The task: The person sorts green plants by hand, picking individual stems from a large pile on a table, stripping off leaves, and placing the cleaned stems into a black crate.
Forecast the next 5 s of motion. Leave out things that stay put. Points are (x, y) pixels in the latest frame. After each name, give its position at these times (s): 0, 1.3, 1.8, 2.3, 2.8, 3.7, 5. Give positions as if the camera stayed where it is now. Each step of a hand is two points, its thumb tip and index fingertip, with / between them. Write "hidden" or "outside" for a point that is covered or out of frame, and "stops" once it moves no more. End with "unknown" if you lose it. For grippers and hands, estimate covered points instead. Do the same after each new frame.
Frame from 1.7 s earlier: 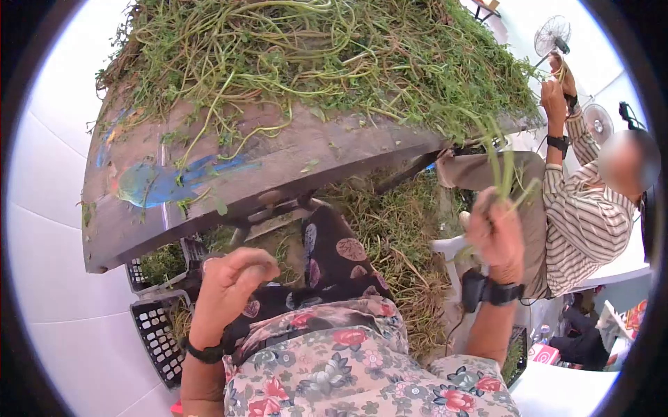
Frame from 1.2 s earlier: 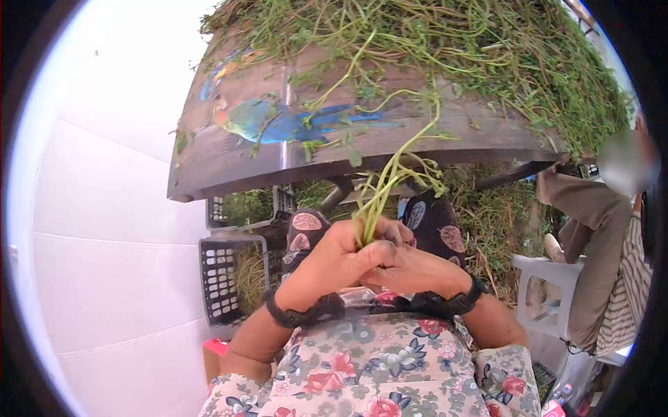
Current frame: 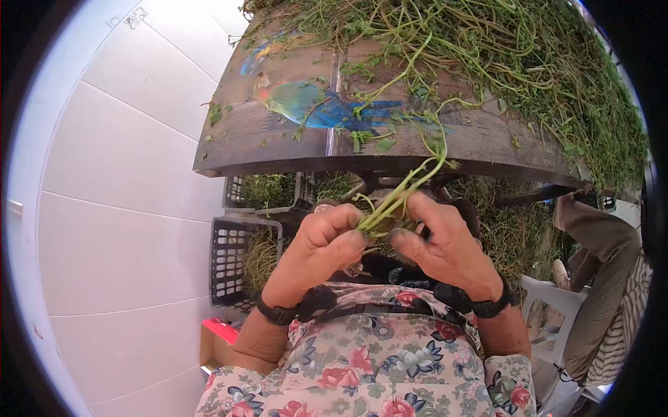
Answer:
small bunch of green stems: (388, 205) (402, 221) (404, 229) (419, 238) (417, 242) (412, 235) (362, 214)
leafy green sprig: hidden hidden hidden hidden hidden (486, 206) (483, 222)
left hand: (362, 232)/(367, 238) (367, 253)/(370, 265) (372, 255)/(374, 266) (393, 265)/(392, 266) (385, 263)/(381, 269) (391, 253)/(389, 253) (356, 235)/(361, 236)
right hand: (396, 243)/(389, 202) (451, 214)/(436, 198) (421, 235)/(409, 218) (447, 214)/(444, 209) (452, 228)/(443, 217) (492, 201)/(487, 203) (498, 193)/(493, 195)

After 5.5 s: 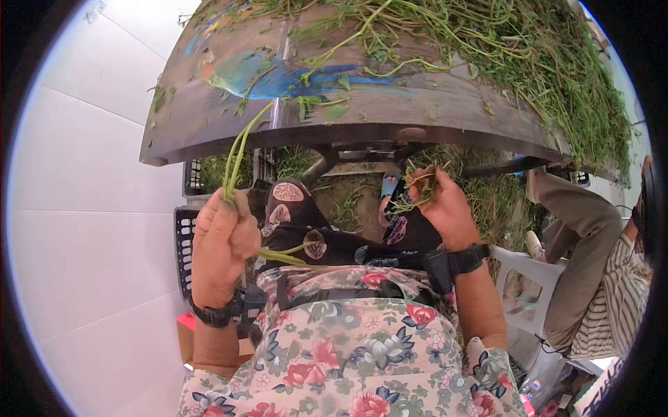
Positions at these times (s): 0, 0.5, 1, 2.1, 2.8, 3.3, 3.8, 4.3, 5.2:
small bunch of green stems: (231, 186) (187, 190) (164, 187) (223, 187) (157, 248) hidden hidden hidden hidden
leafy green sprig: (421, 189) (418, 189) (472, 194) (495, 246) (483, 239) (491, 194) (396, 206) (470, 185) (374, 192)
left hand: (225, 196)/(241, 210) (180, 192)/(199, 209) (158, 187)/(173, 196) (227, 197)/(241, 189) (137, 247)/(138, 242) (254, 200)/(263, 195) (374, 220)/(377, 226) (354, 210)/(359, 212) (324, 189)/(331, 181)
right hand: (440, 169)/(428, 169) (433, 168)/(424, 170) (486, 173)/(478, 172) (502, 228)/(500, 232) (489, 221)/(485, 226) (502, 171)/(498, 176) (424, 162)/(412, 165) (485, 168)/(481, 170) (406, 209)/(402, 205)

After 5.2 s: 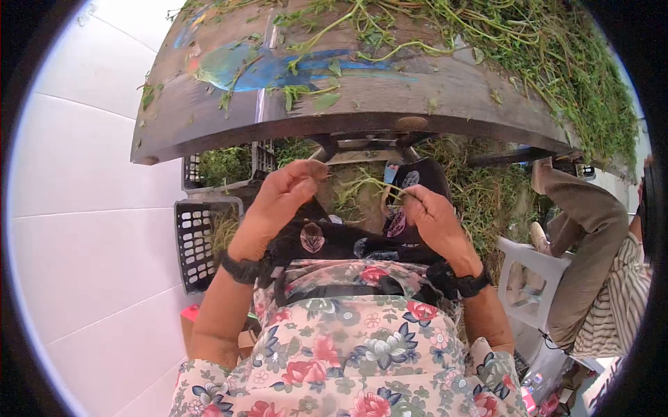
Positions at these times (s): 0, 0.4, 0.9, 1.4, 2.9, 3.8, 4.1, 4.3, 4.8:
leafy green sprig: (373, 185) (370, 208) (270, 193) hidden hidden hidden hidden hidden hidden
long thick branching green stem: hidden hidden hidden hidden hidden hidden hidden outside (406, 18)
left hand: (319, 183)/(327, 174) (360, 212)/(362, 205) (263, 194)/(273, 200) (188, 209)/(189, 198) (305, 79)/(307, 63) (304, 79)/(308, 67) (300, 77)/(304, 59) (281, 66)/(286, 53) (238, 45)/(250, 23)
right hand: (407, 202)/(403, 198) (384, 212)/(381, 208) (439, 173)/(434, 185) (452, 189)/(434, 177) outside unknown

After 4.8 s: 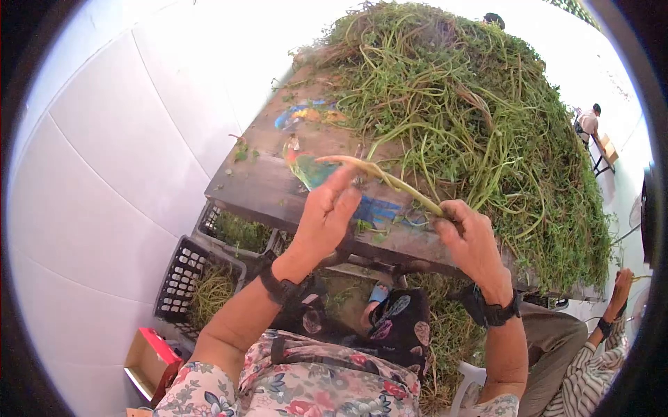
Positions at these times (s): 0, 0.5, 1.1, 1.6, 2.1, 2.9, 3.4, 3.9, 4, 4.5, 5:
long thick branching green stem: (443, 214) (431, 214) (435, 218) (442, 223) (453, 219) (427, 259) (418, 287) (415, 273) (413, 277) (442, 281) (448, 280)
left hand: (356, 188)/(364, 173) (357, 196)/(368, 197) (368, 198)/(373, 191) (349, 188)/(354, 180) (324, 179)/(328, 169) (341, 226)/(358, 222) (362, 246)/(370, 252) (346, 214)/(356, 217) (350, 204)/(364, 206) (373, 201)/(386, 207) (369, 201)/(379, 206)
right hand: (442, 224)/(444, 212) (435, 221)/(434, 211) (435, 228)/(433, 217) (441, 232)/(441, 222) (451, 224)/(448, 218) (436, 262)/(434, 246) (412, 263)/(410, 251) (410, 219)/(403, 214) (414, 214)/(411, 212) (405, 214)/(405, 209) (403, 205)/(401, 202)

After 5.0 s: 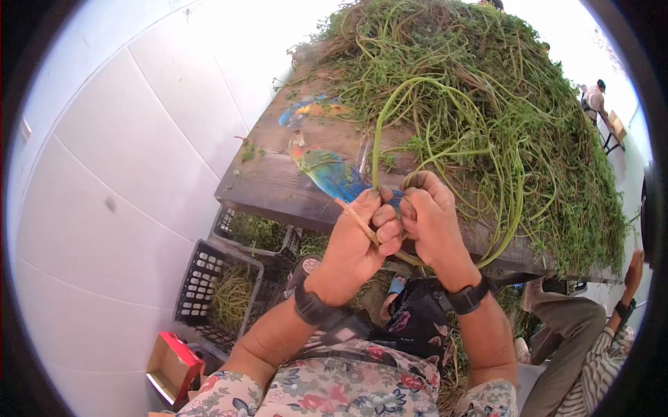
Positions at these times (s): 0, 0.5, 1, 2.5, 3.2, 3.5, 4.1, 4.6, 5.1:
long thick branching green stem: (459, 266) (444, 262) (440, 256) (473, 246) (446, 244) (465, 243) (468, 239) (468, 229) (487, 246)
left hand: (375, 190)/(385, 194) (367, 180)/(375, 188) (357, 169)/(366, 175) (312, 150)/(317, 152) (288, 166)/(294, 158) (323, 231)/(332, 235) (426, 290)/(426, 277) (421, 254)/(423, 251) (425, 281)/(445, 262)
right hand: (410, 192)/(407, 189) (415, 189)/(411, 189) (421, 196)/(414, 196) (592, 178)/(579, 164) (446, 254)/(428, 250) (467, 249)/(461, 244) (461, 259)/(458, 252) (491, 261)/(475, 257) (495, 245)/(473, 241)

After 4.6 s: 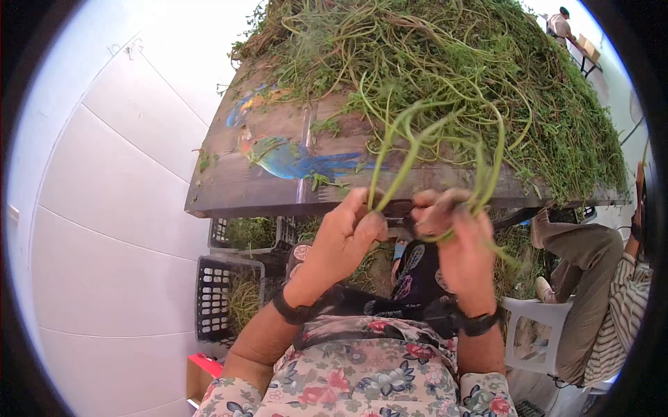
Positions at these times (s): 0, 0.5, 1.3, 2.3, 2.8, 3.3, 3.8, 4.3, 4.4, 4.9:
long thick branching green stem: (423, 172) (453, 186) (472, 118) (435, 189) (432, 207) (522, 139) (556, 36) (385, 142) (352, 152) (330, 142)
left hand: (378, 213)/(382, 208) (395, 240)/(411, 215) (323, 178)/(333, 177) (366, 237)/(370, 229) (364, 222)/(364, 216) (315, 207)/(314, 197) (461, 255)/(470, 245) (383, 183)/(388, 158) (359, 170)/(374, 157) (327, 159)/(345, 168)
right hand: (458, 202)/(438, 201) (460, 182)/(434, 184) (563, 174)/(549, 171) (427, 183)/(406, 186) (400, 214)/(388, 215) (516, 135)/(501, 146) (536, 35)/(537, 47) (397, 165)/(396, 155) (380, 207)/(378, 190) (411, 153)/(392, 136)

